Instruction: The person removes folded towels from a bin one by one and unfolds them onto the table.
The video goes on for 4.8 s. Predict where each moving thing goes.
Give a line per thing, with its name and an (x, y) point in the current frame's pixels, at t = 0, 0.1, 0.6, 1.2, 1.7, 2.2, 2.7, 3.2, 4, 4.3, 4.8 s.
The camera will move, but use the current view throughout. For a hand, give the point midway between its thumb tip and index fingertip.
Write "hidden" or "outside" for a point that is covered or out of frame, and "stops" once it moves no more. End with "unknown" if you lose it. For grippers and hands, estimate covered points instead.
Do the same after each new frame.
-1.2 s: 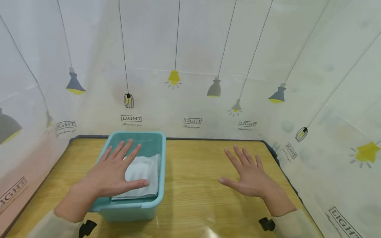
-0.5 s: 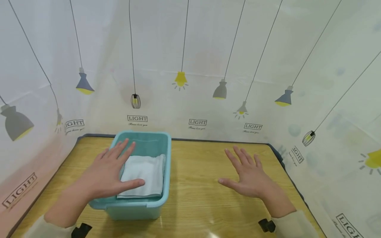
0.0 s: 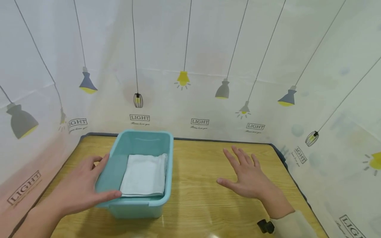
white towel: (143, 175) (143, 175) (143, 175) (143, 175) (143, 175) (143, 175) (143, 175) (143, 175) (143, 175) (143, 175) (136, 178)
right hand: (220, 161) (220, 161) (219, 160) (199, 146) (170, 132) (141, 121) (134, 120) (133, 129) (131, 148) (136, 151) (137, 156)

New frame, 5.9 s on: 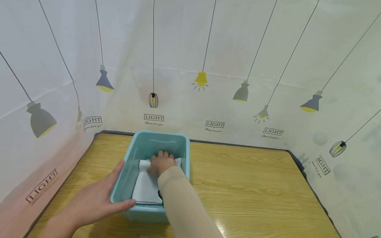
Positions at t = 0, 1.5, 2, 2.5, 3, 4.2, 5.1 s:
white towel: (151, 182) (153, 173) (156, 165) (162, 157) (172, 148) (245, 161) (265, 185)
left hand: (133, 175) (132, 174) (133, 174) (132, 174) (133, 173) (132, 174) (148, 171)
right hand: (153, 161) (150, 147) (149, 139) (152, 129) (159, 119) (224, 130) (249, 156)

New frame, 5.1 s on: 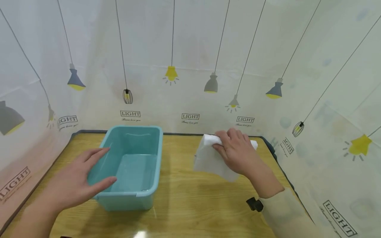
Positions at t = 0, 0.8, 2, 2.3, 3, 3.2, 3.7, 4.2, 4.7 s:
white towel: (215, 160) (219, 172) (212, 187) (207, 185) stops
left hand: (118, 161) (192, 195) (194, 207) (194, 206) (193, 203) (193, 202) (189, 196) stops
right hand: (214, 140) (218, 153) (203, 164) (198, 162) (195, 163) (197, 163) (210, 171) (223, 182) (225, 192)

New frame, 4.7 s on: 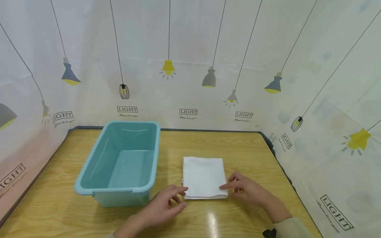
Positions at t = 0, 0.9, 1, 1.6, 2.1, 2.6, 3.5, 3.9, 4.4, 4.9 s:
white towel: (204, 178) (204, 178) (204, 178) (204, 178) (204, 177) (204, 175) (203, 171) stops
left hand: (189, 192) (189, 192) (189, 192) (190, 194) (193, 199) (192, 197) (192, 184) (191, 190) (191, 191) (190, 193)
right hand: (223, 188) (224, 189) (223, 189) (220, 181) (217, 168) (213, 154) (214, 144) (215, 141) (208, 136) (215, 134)

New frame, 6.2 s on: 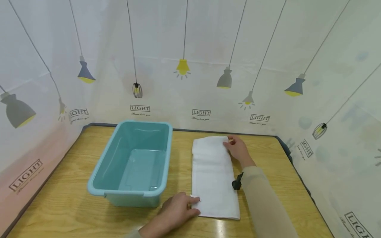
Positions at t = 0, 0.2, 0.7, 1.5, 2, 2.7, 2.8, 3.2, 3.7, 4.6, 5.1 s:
left hand: (201, 202) (201, 202) (201, 201) (203, 203) (201, 199) (194, 198) (194, 199) (193, 199) (194, 199) (202, 200) (202, 201)
right hand: (225, 138) (225, 139) (222, 146) (223, 146) (220, 151) (203, 193) (201, 198) (200, 204) (201, 203) (214, 183) (226, 177)

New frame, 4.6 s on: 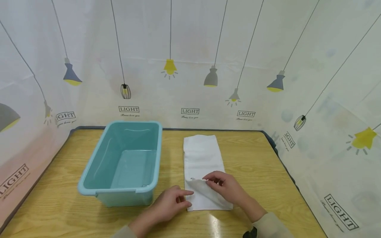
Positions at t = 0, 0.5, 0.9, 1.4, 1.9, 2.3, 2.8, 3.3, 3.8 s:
white towel: (205, 171) (206, 172) (208, 172) (212, 173) (216, 172) (220, 172) (224, 173) stops
right hand: (205, 178) (215, 172) (230, 167) (246, 167) (256, 177) (265, 187) (268, 193) (268, 197) (260, 177)

